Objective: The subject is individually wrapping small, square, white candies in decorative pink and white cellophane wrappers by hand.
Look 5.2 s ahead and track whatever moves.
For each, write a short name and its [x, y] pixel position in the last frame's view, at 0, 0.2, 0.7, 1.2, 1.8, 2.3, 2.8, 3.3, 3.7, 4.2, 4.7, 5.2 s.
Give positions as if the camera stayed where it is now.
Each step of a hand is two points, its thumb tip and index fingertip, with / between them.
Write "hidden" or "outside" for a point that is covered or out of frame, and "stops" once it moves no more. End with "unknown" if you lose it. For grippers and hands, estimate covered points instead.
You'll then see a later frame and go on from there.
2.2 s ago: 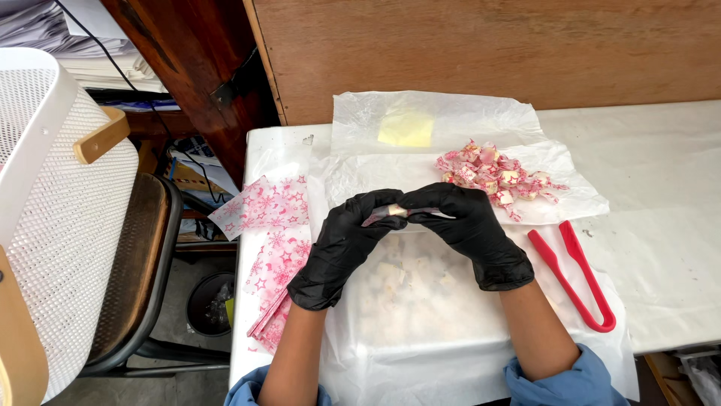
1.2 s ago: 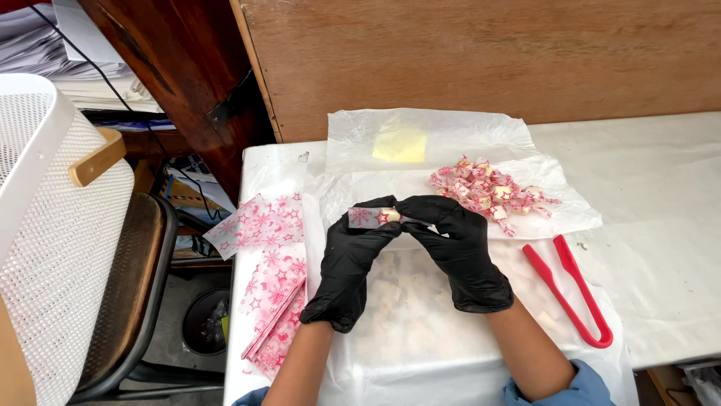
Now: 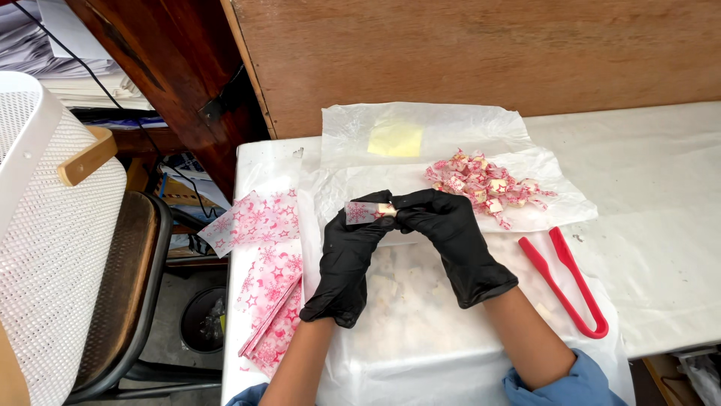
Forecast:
left hand: [402, 214]/[386, 195] [399, 215]/[383, 193] [403, 223]/[383, 192] [396, 231]/[374, 191] [398, 231]/[380, 197] [383, 220]/[385, 198] [386, 215]/[380, 187] [388, 219]/[376, 194] [409, 225]/[385, 200] [388, 219]/[385, 192] [387, 220]/[370, 193] [394, 217]/[376, 195]
right hand: [394, 215]/[398, 203] [398, 212]/[401, 201] [392, 214]/[395, 201] [384, 215]/[393, 203] [414, 223]/[407, 204] [397, 219]/[397, 211] [398, 220]/[388, 213] [392, 222]/[384, 209] [393, 223]/[405, 207] [397, 213]/[399, 200] [416, 206]/[409, 201] [401, 209]/[402, 205]

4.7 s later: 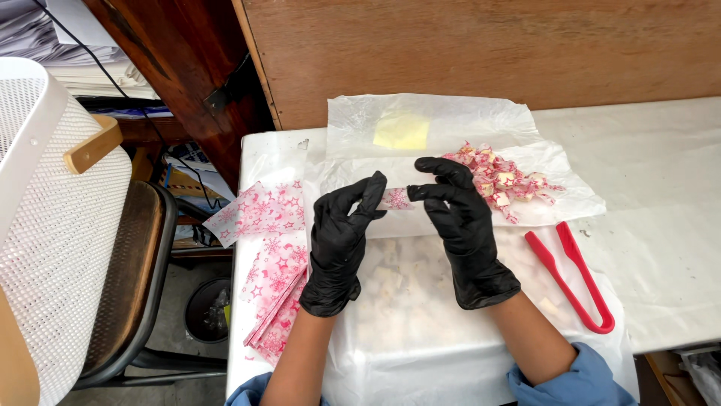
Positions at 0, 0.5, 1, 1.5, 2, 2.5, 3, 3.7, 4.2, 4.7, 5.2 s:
left hand: [393, 212]/[376, 184] [399, 208]/[382, 186] [406, 213]/[400, 185] [411, 223]/[396, 197] [414, 212]/[397, 195] [413, 218]/[398, 203] [400, 216]/[391, 196] [401, 211]/[394, 194] [399, 210]/[385, 183] [395, 211]/[388, 185] [401, 212]/[381, 174]
right hand: [422, 197]/[415, 192] [407, 200]/[408, 196] [411, 193]/[418, 180] [404, 210]/[409, 196] [408, 207]/[410, 195] [402, 223]/[408, 204] [405, 217]/[408, 201] [402, 211]/[406, 196] [397, 215]/[404, 199] [406, 218]/[408, 193] [403, 214]/[410, 198]

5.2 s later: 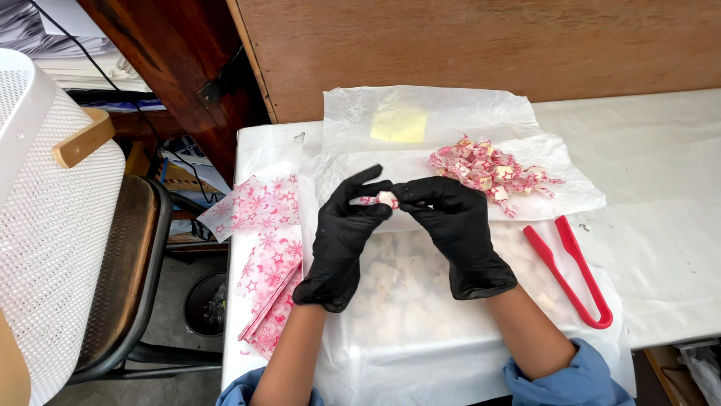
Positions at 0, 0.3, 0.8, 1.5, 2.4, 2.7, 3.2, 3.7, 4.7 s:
left hand: [397, 207]/[378, 168] [394, 207]/[367, 166] [391, 199]/[371, 169] [397, 211]/[366, 165] [400, 215]/[363, 164] [403, 215]/[363, 166] [390, 204]/[382, 179] [385, 204]/[380, 192] [371, 194]/[375, 187]
right hand: [399, 208]/[407, 192] [395, 205]/[401, 186] [402, 204]/[403, 186] [402, 205]/[402, 179] [400, 204]/[410, 166] [400, 206]/[412, 160] [410, 199]/[428, 157] [408, 196]/[420, 156] [411, 209]/[432, 148]

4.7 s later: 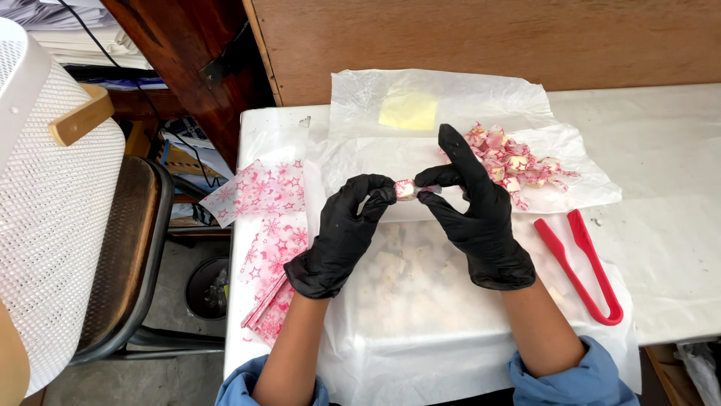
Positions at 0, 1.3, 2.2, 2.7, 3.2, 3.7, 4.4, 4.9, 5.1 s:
white candy in pink patterned wrapper: [404, 189] [492, 130] hidden hidden hidden hidden hidden hidden hidden
pink star-patterned cellophane wrapper: hidden hidden [321, 257] [294, 268] [365, 214] [311, 212] [389, 248] [389, 218] [350, 193]
white parchment paper sheet: [471, 170] [471, 170] [471, 170] [471, 170] [471, 170] [445, 172] [454, 161] stops
left hand: [381, 182]/[385, 175] [360, 170]/[350, 153] [281, 156]/[283, 153] [243, 163]/[254, 150] [380, 220]/[366, 160] [307, 207]/[320, 194] [390, 232]/[393, 222] [379, 201]/[384, 185] [319, 186]/[318, 166]
right hand: [423, 199]/[448, 135] [503, 134]/[547, 96] [396, 223]/[391, 218] [300, 282]/[306, 270] [364, 198]/[372, 182] [440, 189]/[436, 186] [447, 173]/[450, 165] [433, 221]/[421, 198] [402, 210]/[387, 175]

